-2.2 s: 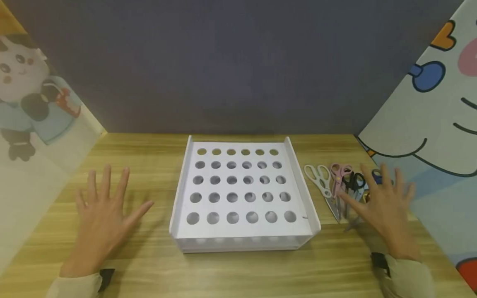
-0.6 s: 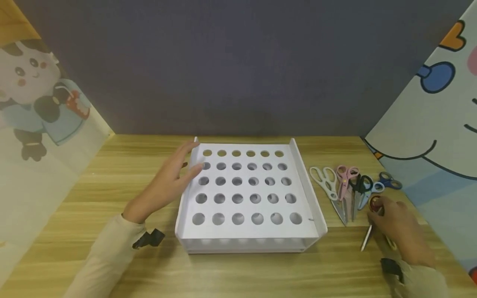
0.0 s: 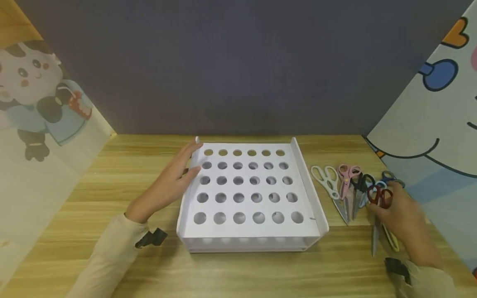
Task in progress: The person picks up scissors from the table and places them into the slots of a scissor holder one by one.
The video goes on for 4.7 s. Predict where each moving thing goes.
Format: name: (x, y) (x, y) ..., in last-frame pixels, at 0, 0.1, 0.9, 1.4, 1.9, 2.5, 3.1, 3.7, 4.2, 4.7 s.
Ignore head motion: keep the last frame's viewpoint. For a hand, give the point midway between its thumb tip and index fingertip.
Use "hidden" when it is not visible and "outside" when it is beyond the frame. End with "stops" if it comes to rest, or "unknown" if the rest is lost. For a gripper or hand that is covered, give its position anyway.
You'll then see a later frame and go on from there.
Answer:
red-handled scissors: (378, 210) (377, 205) (374, 182) (357, 164) (348, 144) (334, 118) (297, 130) (282, 146) (283, 146) (277, 143)
right hand: (384, 195) (384, 192) (382, 171) (364, 154) (357, 133) (341, 111) (300, 125) (281, 146) (299, 138) (315, 143)

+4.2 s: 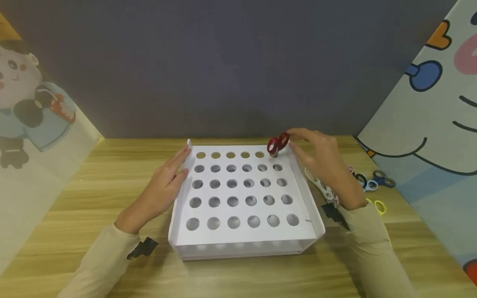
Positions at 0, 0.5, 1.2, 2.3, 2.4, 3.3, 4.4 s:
white-handled scissors: (325, 190) (325, 190) (325, 190) (327, 194) (327, 194) (321, 185) (322, 172)
right hand: (293, 139) (309, 143) (316, 147) (313, 174) (314, 176) (313, 168) (319, 153)

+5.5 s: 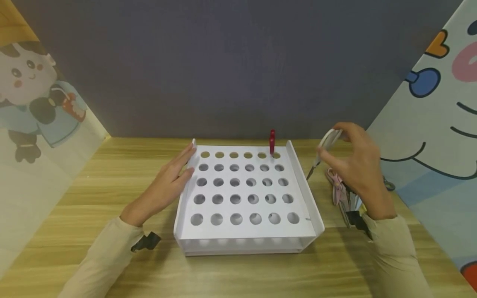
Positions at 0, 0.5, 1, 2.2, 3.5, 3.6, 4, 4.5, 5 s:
white-handled scissors: (322, 151) (337, 139) (356, 120) (270, 118) (250, 144) stops
right hand: (331, 139) (351, 126) (365, 111) (279, 104) (249, 136) (249, 136) (270, 127) (314, 137) (337, 150)

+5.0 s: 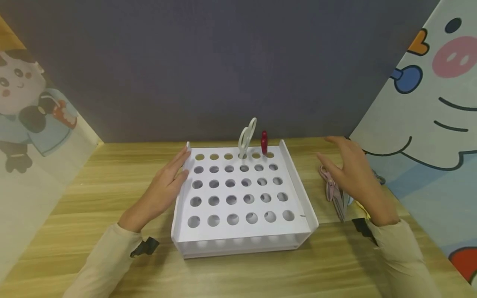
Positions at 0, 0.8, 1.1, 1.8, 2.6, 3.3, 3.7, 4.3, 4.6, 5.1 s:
small pink scissors: (329, 183) (329, 183) (323, 182) (325, 183) (325, 178) (326, 169) (326, 157) (324, 141) (320, 138) (314, 135)
right hand: (325, 147) (331, 164) (326, 171) (330, 175) (334, 167) (334, 159) (335, 146) (330, 145) (328, 142) (325, 140)

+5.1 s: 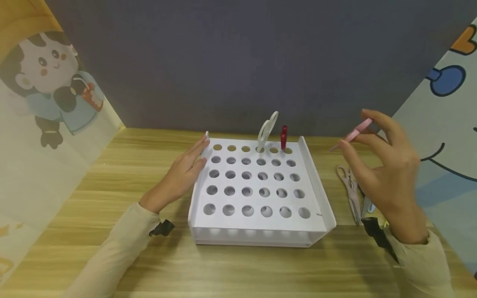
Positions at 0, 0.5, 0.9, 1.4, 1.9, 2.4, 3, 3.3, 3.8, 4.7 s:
small pink scissors: (353, 134) (331, 126) (288, 120) (233, 118) (224, 128) (227, 133) (224, 133) (228, 138) (234, 144) (234, 144)
right hand: (352, 140) (337, 133) (297, 125) (231, 112) (218, 115) (221, 118) (225, 132) (227, 144) (238, 133) (335, 132)

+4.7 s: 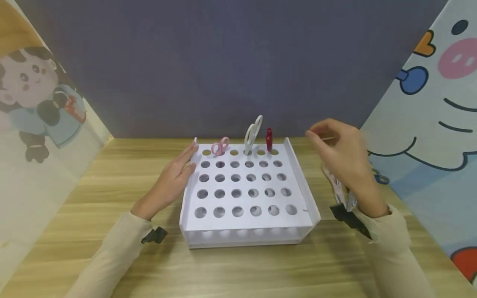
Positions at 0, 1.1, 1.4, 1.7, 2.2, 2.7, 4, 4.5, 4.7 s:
large dusty-pink scissors: (337, 187) (337, 187) (333, 185) (332, 185) (335, 185) (335, 179) (326, 157) (327, 143) hidden
right hand: (311, 133) (334, 157) (333, 168) (331, 171) (330, 172) (331, 167) (329, 148) (329, 140) (328, 139)

